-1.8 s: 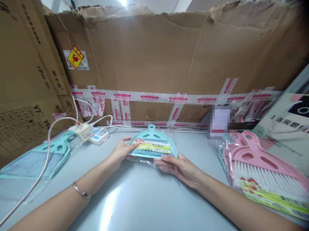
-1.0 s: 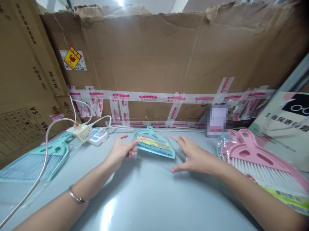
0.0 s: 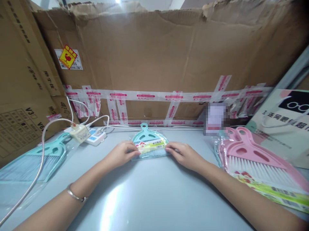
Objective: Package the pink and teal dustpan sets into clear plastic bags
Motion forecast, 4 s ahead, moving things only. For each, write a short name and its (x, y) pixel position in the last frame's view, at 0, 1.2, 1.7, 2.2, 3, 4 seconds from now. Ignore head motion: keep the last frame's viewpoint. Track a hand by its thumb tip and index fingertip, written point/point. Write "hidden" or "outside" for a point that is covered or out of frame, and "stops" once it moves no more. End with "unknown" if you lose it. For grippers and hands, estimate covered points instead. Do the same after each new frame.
teal dustpan: (149, 141) (148, 142) (148, 142) (148, 142) (150, 141) (158, 139)
teal hand brush: (147, 137) (147, 137) (147, 137) (147, 137) (148, 137) (157, 134)
clear plastic bag: (150, 147) (150, 147) (150, 147) (150, 147) (152, 152) (164, 144)
small yellow-green label card: (151, 145) (149, 144) (149, 144) (149, 144) (152, 145) (166, 150)
left hand: (141, 152)/(140, 157) (133, 138)/(127, 135) outside/(212, 221) (169, 219)/(190, 205) (139, 139)/(136, 142) (149, 146)/(144, 143)
right hand: (167, 149)/(165, 153) (173, 138)/(177, 141) unknown

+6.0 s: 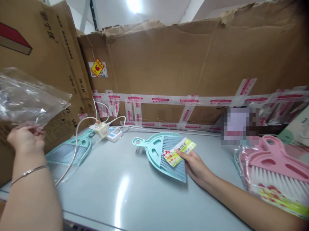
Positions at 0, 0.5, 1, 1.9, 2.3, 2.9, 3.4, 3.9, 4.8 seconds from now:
teal dustpan: (163, 155) (162, 157) (162, 154) (155, 146) (172, 160) (168, 175) (169, 180) (157, 177) (158, 182)
teal hand brush: (162, 152) (161, 154) (161, 152) (155, 142) (170, 153) (172, 170) (174, 174) (165, 169) (169, 179)
clear plastic bag: (31, 99) (48, 109) (68, 120) stops
small yellow-green label card: (179, 151) (178, 152) (178, 153) (192, 150) (190, 140) stops
right hand: (174, 149)/(175, 147) (173, 150)/(176, 148) (174, 149)/(174, 147) (187, 141)/(186, 132) (164, 154)/(162, 151) (163, 160)/(165, 159) (161, 165)/(163, 161) (160, 165)/(156, 156) (163, 156)/(162, 154)

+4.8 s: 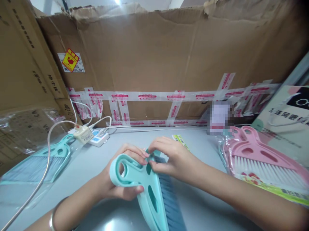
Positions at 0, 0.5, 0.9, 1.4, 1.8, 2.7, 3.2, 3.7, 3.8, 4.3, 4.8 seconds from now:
teal dustpan: (146, 196) (146, 197) (127, 177) (123, 140) (124, 141) (127, 142) stops
teal hand brush: (158, 191) (164, 192) (170, 193) (180, 135) (168, 149) (161, 153) (163, 141) (169, 141) stops
small yellow-green label card: (180, 141) (180, 141) (180, 141) (180, 141) (179, 142) (179, 144) (192, 143) (196, 146) stops
pink dustpan: (261, 158) (261, 158) (261, 158) (261, 158) (261, 158) (261, 158) (261, 158) (261, 158) (266, 161) (273, 155) (173, 154)
pink brush with white bristles: (258, 156) (258, 156) (258, 156) (258, 156) (258, 156) (258, 156) (258, 156) (258, 156) (262, 157) (268, 150) (173, 149)
clear plastic bag: (262, 168) (262, 168) (262, 168) (262, 168) (262, 168) (262, 168) (262, 168) (262, 168) (278, 175) (288, 175) (183, 172)
long yellow-green label card: (273, 187) (273, 187) (273, 187) (273, 187) (273, 187) (273, 187) (273, 187) (273, 187) (300, 191) (304, 194) (195, 195)
left hand: (141, 191)/(146, 165) (142, 193)/(150, 166) (109, 155)/(125, 144) (123, 148)/(120, 137) (118, 152)/(128, 159) (142, 171)/(151, 162) (170, 165)/(169, 161) (134, 158)/(134, 145) (139, 158)/(136, 144) (146, 157)/(144, 141) (165, 152)/(163, 147)
right hand: (152, 160)/(151, 159) (161, 173)/(151, 167) (154, 178)/(166, 172) (180, 121)/(179, 127) (165, 193)/(169, 173) (185, 156)/(177, 144) (194, 159)/(189, 151) (263, 144)/(263, 142) (252, 141)/(253, 141) (245, 122)/(248, 128) (154, 118)/(159, 125)

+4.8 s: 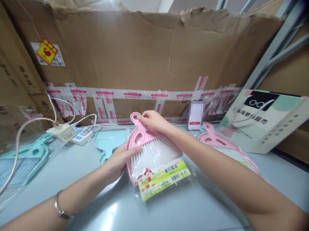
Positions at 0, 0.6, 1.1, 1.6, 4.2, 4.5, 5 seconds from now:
pink dustpan: (150, 146) (119, 132) (118, 132) (116, 133) (138, 152) (136, 152) (127, 158)
pink brush with white bristles: (150, 142) (120, 129) (120, 128) (118, 129) (138, 148) (137, 148) (130, 154)
clear plastic bag: (157, 162) (125, 143) (124, 142) (122, 140) outside stops
long yellow-green label card: (163, 178) (159, 193) (179, 151) (172, 142) stops
left hand: (145, 146)/(145, 142) (117, 136)/(115, 133) (115, 135)/(113, 131) (116, 137)/(112, 131) (74, 112)/(76, 100) (108, 129)/(102, 110) (111, 146)/(120, 133)
right hand: (137, 115)/(141, 122) (170, 218)/(148, 200) (179, 148)/(180, 151) (152, 140)/(152, 143) (154, 144)/(152, 135) (153, 145)/(149, 136) (148, 145)/(150, 138)

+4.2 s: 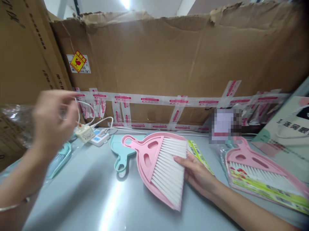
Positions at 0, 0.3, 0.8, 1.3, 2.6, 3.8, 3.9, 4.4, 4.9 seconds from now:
pink dustpan: (157, 164) (156, 165) (148, 171) (139, 182) (106, 128) (131, 139) stops
pink brush with white bristles: (158, 160) (158, 160) (151, 167) (146, 180) (163, 134) (164, 145) stops
pink dustpan: (256, 167) (256, 167) (256, 167) (256, 167) (256, 167) (256, 167) (256, 167) (268, 169) (183, 129)
pink brush with white bristles: (251, 164) (251, 164) (251, 164) (251, 164) (251, 164) (251, 164) (251, 164) (262, 163) (182, 125)
clear plastic bag: (261, 178) (261, 178) (261, 178) (261, 178) (261, 178) (261, 178) (261, 178) (276, 187) (184, 136)
long yellow-green label card: (266, 187) (266, 187) (266, 187) (266, 187) (266, 187) (266, 187) (266, 187) (272, 192) (190, 163)
left hand: (98, 116)/(99, 105) (127, 135)/(121, 115) (130, 155)/(138, 140) (138, 173)/(144, 152) (103, 139)/(95, 131) (118, 143)/(123, 145) (118, 141)/(124, 141) (115, 139)/(123, 137) (123, 142)/(129, 135)
right hand: (174, 156)/(170, 144) (173, 157)/(168, 146) (168, 157)/(168, 148) (142, 175)/(144, 171) (172, 140)/(168, 145) unknown

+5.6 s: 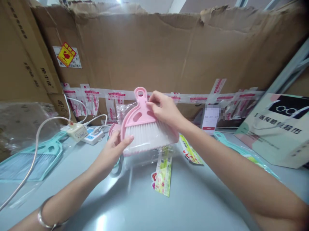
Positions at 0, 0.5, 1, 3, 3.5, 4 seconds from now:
pink dustpan: (146, 125) (120, 123) (124, 125) (151, 151) (148, 153) (145, 158)
pink brush with white bristles: (145, 122) (120, 118) (124, 121) (150, 147) (147, 149) (146, 155)
clear plastic bag: (146, 136) (124, 133) (126, 135) hidden (6, 124) (6, 124)
long yellow-green label card: (163, 172) (162, 172) (187, 158) (184, 143) stops
left hand: (133, 137)/(132, 128) (117, 130)/(114, 122) (120, 132)/(117, 127) unknown
right hand: (149, 103)/(151, 106) (166, 150)/(173, 143) (186, 134)/(191, 130) (170, 144)/(165, 136) (166, 147)/(162, 139) (161, 154)/(156, 147)

